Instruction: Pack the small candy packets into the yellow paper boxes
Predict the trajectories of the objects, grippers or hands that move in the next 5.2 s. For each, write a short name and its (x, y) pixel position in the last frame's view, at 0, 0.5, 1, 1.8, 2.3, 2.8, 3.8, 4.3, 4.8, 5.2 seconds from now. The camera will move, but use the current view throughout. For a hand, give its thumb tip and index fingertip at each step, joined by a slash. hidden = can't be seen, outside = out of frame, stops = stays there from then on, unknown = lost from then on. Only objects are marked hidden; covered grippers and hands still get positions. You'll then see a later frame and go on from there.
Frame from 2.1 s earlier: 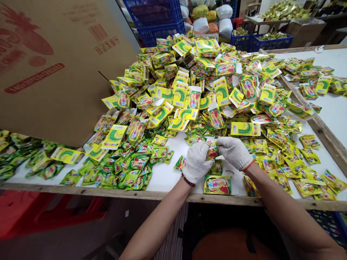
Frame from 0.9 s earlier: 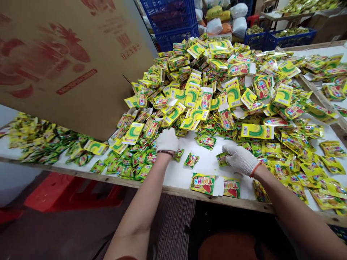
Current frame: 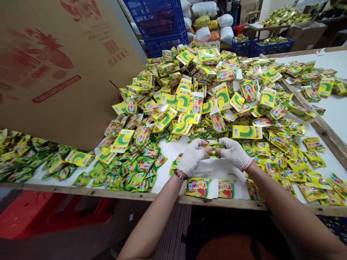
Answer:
yellow paper candy box: hidden hidden (173, 128) (209, 143) (210, 150) (214, 146) (213, 154) (208, 154) stops
bunch of small green candy packets: (215, 150) (214, 150) (214, 151) (221, 148) (218, 151) (219, 151) hidden hidden (221, 146) hidden
left hand: (212, 147)/(206, 146) (196, 138)/(195, 131) (166, 127)/(170, 122) (208, 139)/(209, 142) (211, 144)/(207, 152) (217, 148)/(210, 149) (216, 162)/(212, 154) (214, 165)/(211, 153) (211, 160)/(209, 145) (209, 161)/(210, 144)
right hand: (217, 150)/(217, 149) (213, 150)/(213, 147) (214, 150)/(210, 147) (217, 139)/(217, 137) (221, 146)/(215, 143) (216, 145)/(216, 141) (218, 143)/(222, 145) (216, 144)/(222, 145) (223, 142)/(224, 143) (216, 152)/(214, 156)

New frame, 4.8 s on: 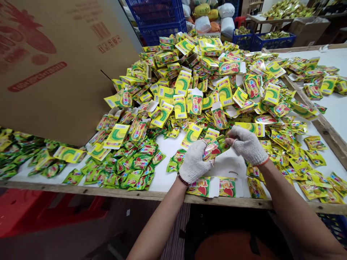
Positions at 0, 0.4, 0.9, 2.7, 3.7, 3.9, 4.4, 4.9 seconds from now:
yellow paper candy box: (212, 150) (213, 152) (186, 180) (186, 189) stops
yellow paper candy box: (191, 136) (191, 136) (191, 136) (191, 136) (191, 136) (195, 132) (205, 136) (204, 149)
bunch of small green candy packets: hidden hidden hidden (215, 154) (215, 154) (221, 149) (220, 147) (217, 148)
left hand: (212, 158)/(210, 143) (210, 158)/(212, 142) (193, 194)/(190, 167) (210, 150)/(213, 146) (211, 151)/(207, 149) (204, 138)/(200, 139) (208, 145)/(202, 128) (204, 156)/(204, 146)
right hand: (225, 139)/(227, 141) (219, 150)/(215, 154) (231, 148)/(231, 151) (219, 157)/(216, 156) (212, 153)/(208, 145) (217, 144)/(215, 141) (223, 142)/(210, 143) (219, 145)/(213, 141)

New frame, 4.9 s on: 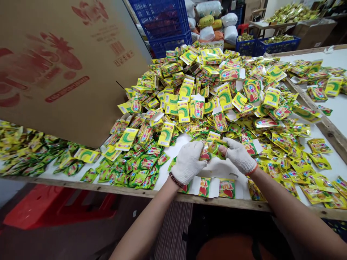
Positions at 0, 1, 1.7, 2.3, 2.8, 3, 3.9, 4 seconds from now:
yellow paper candy box: (205, 151) (210, 154) (212, 153) (213, 158) (207, 162) (183, 170) (166, 181) (166, 181)
left hand: (205, 158)/(205, 148) (209, 159)/(209, 147) (207, 158)/(209, 144) (211, 162)/(212, 148) (207, 165)/(209, 150) (191, 171)/(187, 167) (195, 130)/(193, 127) (191, 131)/(191, 130)
right hand: (218, 146)/(214, 143) (218, 153)/(212, 148) (219, 151)/(225, 157) (217, 154)/(216, 154) (212, 168)/(207, 170) (211, 165)/(207, 165) (232, 139)/(227, 137) (231, 138)/(228, 138)

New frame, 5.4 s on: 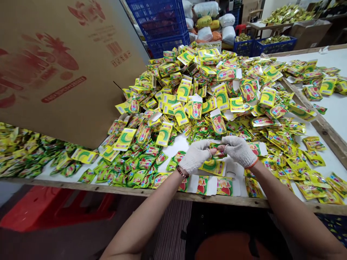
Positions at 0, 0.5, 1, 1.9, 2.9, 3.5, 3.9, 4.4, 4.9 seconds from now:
yellow paper candy box: (213, 167) (216, 167) (208, 147) (213, 148) (215, 150) (215, 149) (214, 162) (212, 164) (213, 166)
bunch of small green candy packets: (218, 150) (226, 139) (227, 137) (221, 143) hidden hidden hidden hidden hidden
left hand: (217, 149)/(212, 153) (207, 169)/(213, 164) (207, 141)/(206, 134) (211, 154)/(212, 138) (219, 152)/(216, 137) (215, 145)/(211, 138) (213, 152)/(211, 141) (211, 151)/(212, 155) (211, 154)/(212, 158)
right hand: (219, 145)/(224, 149) (225, 135)/(226, 135) (228, 132)/(229, 133) (221, 144)/(218, 141) (217, 150)/(215, 152) (218, 143)/(220, 141) (215, 151)/(215, 144) (213, 154)/(213, 156) (216, 159)/(215, 160)

